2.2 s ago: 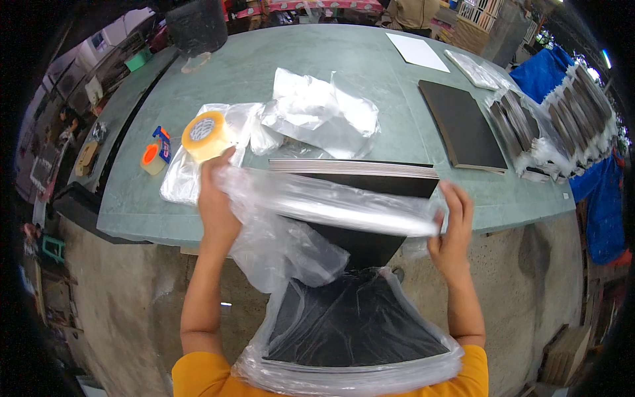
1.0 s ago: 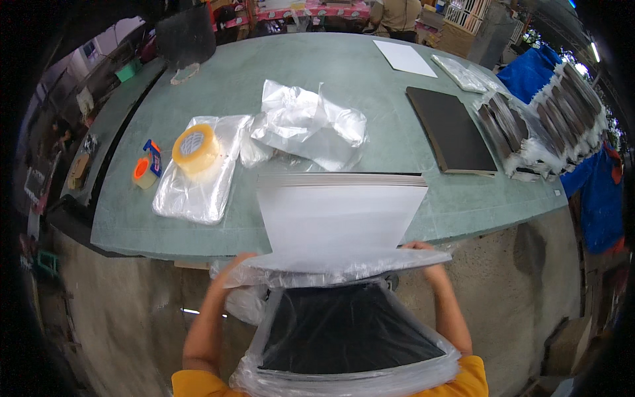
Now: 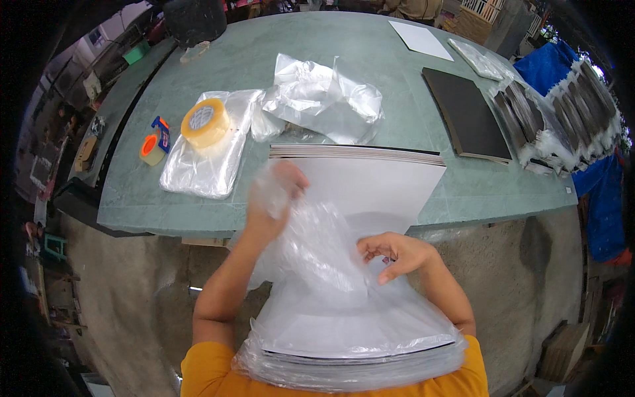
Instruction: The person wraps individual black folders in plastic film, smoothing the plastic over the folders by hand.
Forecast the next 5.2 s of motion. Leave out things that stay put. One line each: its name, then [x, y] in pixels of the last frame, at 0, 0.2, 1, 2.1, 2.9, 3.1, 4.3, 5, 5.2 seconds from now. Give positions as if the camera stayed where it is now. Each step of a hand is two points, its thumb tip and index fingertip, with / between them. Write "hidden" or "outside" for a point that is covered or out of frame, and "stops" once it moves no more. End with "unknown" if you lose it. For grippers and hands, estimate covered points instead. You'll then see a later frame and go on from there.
black and white folder: [362, 194] [362, 194] [362, 194] [362, 194] [362, 194] [349, 204] [358, 309] [351, 313] [351, 313]
bunch of clear plastic bags: [313, 243] [325, 234] [314, 242] [313, 260] [295, 206] [319, 196] [267, 251] [317, 263] [330, 273]
left hand: [295, 175]/[304, 185] [321, 198]/[320, 197] [331, 237]/[318, 225] [332, 252]/[331, 262] [243, 178]/[236, 161] [258, 195]/[266, 154] [321, 319]/[329, 309] [309, 185]/[318, 209] [343, 250]/[342, 250]
right hand: [367, 271]/[355, 260] [356, 253]/[351, 249] [374, 234]/[368, 236] [368, 307]/[360, 307] [443, 206]/[437, 191] [455, 197]/[446, 164] [372, 323]/[343, 317] [354, 274]/[346, 267] [363, 258]/[358, 251]

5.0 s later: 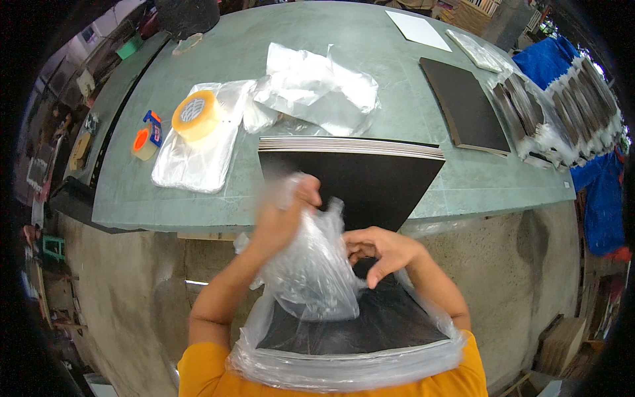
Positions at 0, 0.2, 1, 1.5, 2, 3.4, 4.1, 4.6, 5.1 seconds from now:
black and white folder: [355, 189] [355, 189] [355, 189] [355, 189] [355, 189] [344, 198] [344, 255] [338, 293] [352, 315]
bunch of clear plastic bags: [313, 258] [327, 268] [333, 255] [306, 209] [341, 234] [278, 200] [252, 259] [257, 262] [338, 225]
left hand: [304, 177]/[314, 202] [340, 244]/[339, 244] [336, 226]/[323, 221] [230, 175]/[220, 173] [335, 217]/[335, 221] [234, 176]/[228, 156] [271, 253]/[278, 251] [303, 325]/[314, 317] [359, 226]/[357, 206]
right hand: [351, 269]/[343, 263] [360, 252]/[355, 245] [386, 232]/[384, 240] [394, 233]/[387, 243] [377, 251]/[361, 244] [440, 200]/[433, 174] [396, 253]/[392, 248] [404, 334]/[376, 330] [335, 258]/[332, 245]

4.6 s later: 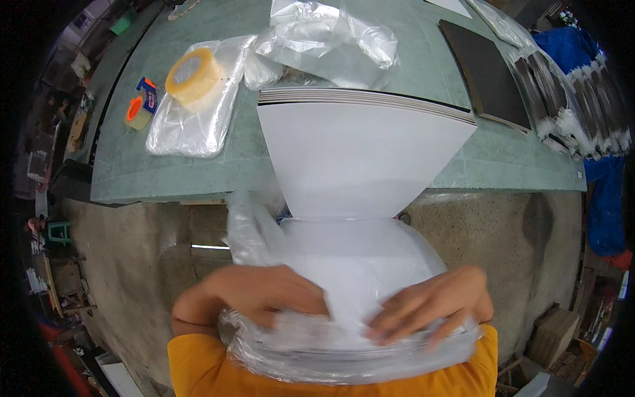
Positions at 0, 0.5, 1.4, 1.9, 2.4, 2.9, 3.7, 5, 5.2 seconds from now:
black and white folder: [352, 278] [368, 305] [368, 305] [368, 305] [368, 305] [368, 305] [368, 305] hidden hidden
black and white folder: [357, 159] [357, 159] [357, 159] [357, 159] [357, 159] [357, 159] [365, 187] [352, 291] [353, 283]
bunch of clear plastic bags: [258, 238] [352, 193] [372, 207] [324, 230] [379, 238] [350, 218] [350, 199] [262, 229] [264, 243]
left hand: [311, 311]/[324, 301] [377, 196]/[374, 171] [356, 217]/[353, 209] [376, 264]/[367, 241] [322, 245]/[328, 235] [289, 251]/[292, 243] [240, 198]/[244, 173] [278, 233]/[278, 228] [285, 221]/[278, 213]
right hand: [422, 323]/[390, 313] [347, 231]/[343, 214] [400, 190]/[401, 205] [432, 224]/[432, 189] [419, 278]/[403, 290] [428, 232]/[428, 211] [487, 202]/[485, 171] [401, 219]/[397, 215] [403, 214]/[405, 212]

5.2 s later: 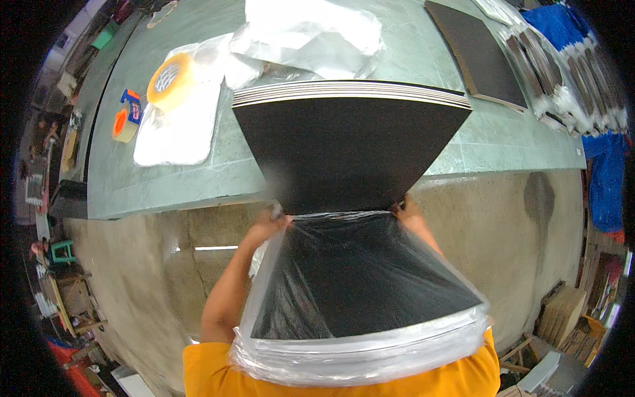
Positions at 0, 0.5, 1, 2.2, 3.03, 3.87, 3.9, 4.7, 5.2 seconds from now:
black and white folder: [355, 278] [358, 292] [361, 307] stops
black and white folder: [347, 151] [347, 151] [347, 151] [347, 151] [347, 151] [347, 151] [347, 151] [351, 156] [359, 215]
bunch of clear plastic bags: [263, 243] [250, 234] [309, 215] [330, 196] [363, 231] [390, 261] [388, 262] [343, 144] [357, 207]
left hand: [283, 219]/[276, 211] [326, 233]/[323, 232] [317, 162]/[295, 118] [329, 223]/[312, 216] [370, 252]/[367, 221] [320, 247]/[330, 238] [320, 256]/[329, 244] [216, 141]/[220, 96] [236, 225]/[251, 194]
right hand: [402, 204]/[404, 202] [369, 257]/[361, 236] [354, 239]/[345, 227] [364, 192]/[356, 189] [429, 260]/[434, 129] [443, 319]/[427, 306] [432, 320]/[424, 304] [469, 152]/[458, 108] [455, 200]/[439, 187]

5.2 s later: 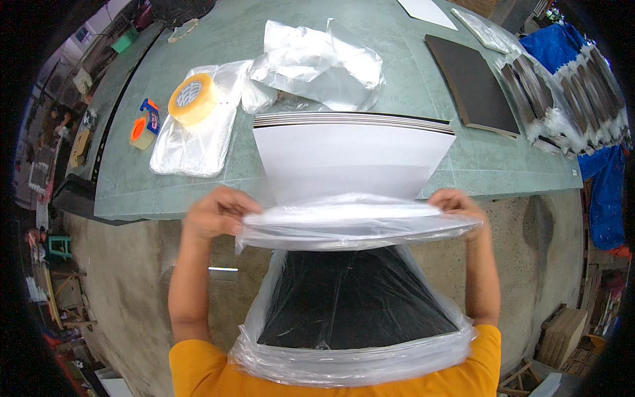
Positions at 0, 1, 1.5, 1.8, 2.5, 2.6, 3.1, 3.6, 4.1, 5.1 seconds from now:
black and white folder: [352, 226] [347, 289] [347, 305] stops
bunch of clear plastic bags: [352, 223] [350, 296] hidden hidden hidden hidden hidden hidden hidden hidden
clear plastic bag: hidden hidden [320, 65] [318, 60] [331, 233] [335, 213] [332, 214] [318, 203] [303, 209] [314, 219]
left hand: [243, 234]/[258, 207] [278, 250]/[285, 246] [302, 58]/[302, 43] [282, 20]/[283, 21] [315, 230]/[307, 230] [294, 221]/[289, 215] [336, 188]/[322, 199] [352, 232]/[343, 230] [324, 220]/[292, 179] [327, 214]/[324, 207]
right hand: [444, 220]/[430, 208] [359, 261]/[348, 251] [356, 254]/[347, 245] [354, 252]/[346, 243] [357, 224]/[351, 214] [385, 204]/[378, 201] [355, 242]/[357, 232] [373, 211]/[374, 227] [385, 229]/[381, 238] [342, 233]/[340, 213]

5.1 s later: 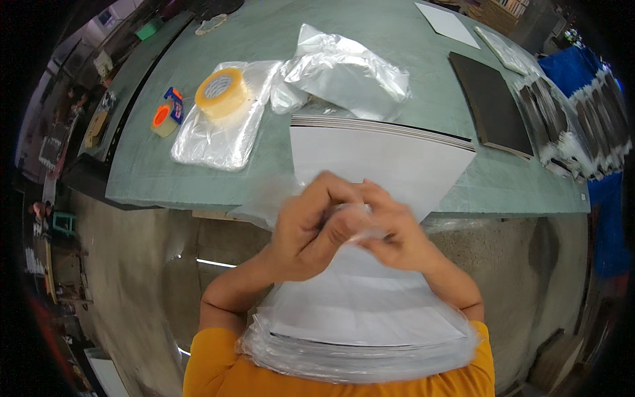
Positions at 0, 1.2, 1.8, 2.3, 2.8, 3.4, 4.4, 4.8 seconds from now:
black and white folder: [377, 164] [377, 164] [377, 164] [375, 182] [365, 243] [361, 302] [367, 269] [367, 269]
clear plastic bag: [342, 218] [388, 223] [392, 226] [379, 179] [365, 243] [361, 302] [367, 269] [367, 269]
left hand: [357, 213]/[353, 207] [302, 252]/[304, 245] [310, 278]/[303, 268] [264, 172]/[292, 132] [288, 241]/[293, 233] [322, 276]/[327, 269] [260, 177]/[269, 179] [340, 79]/[350, 71]
right hand: [366, 233]/[365, 215] [430, 241]/[431, 227] [472, 209]/[471, 202] [473, 188]/[472, 155] [416, 243]/[410, 240] [397, 264]/[392, 261] [446, 232]/[430, 246] [392, 316]/[356, 294]

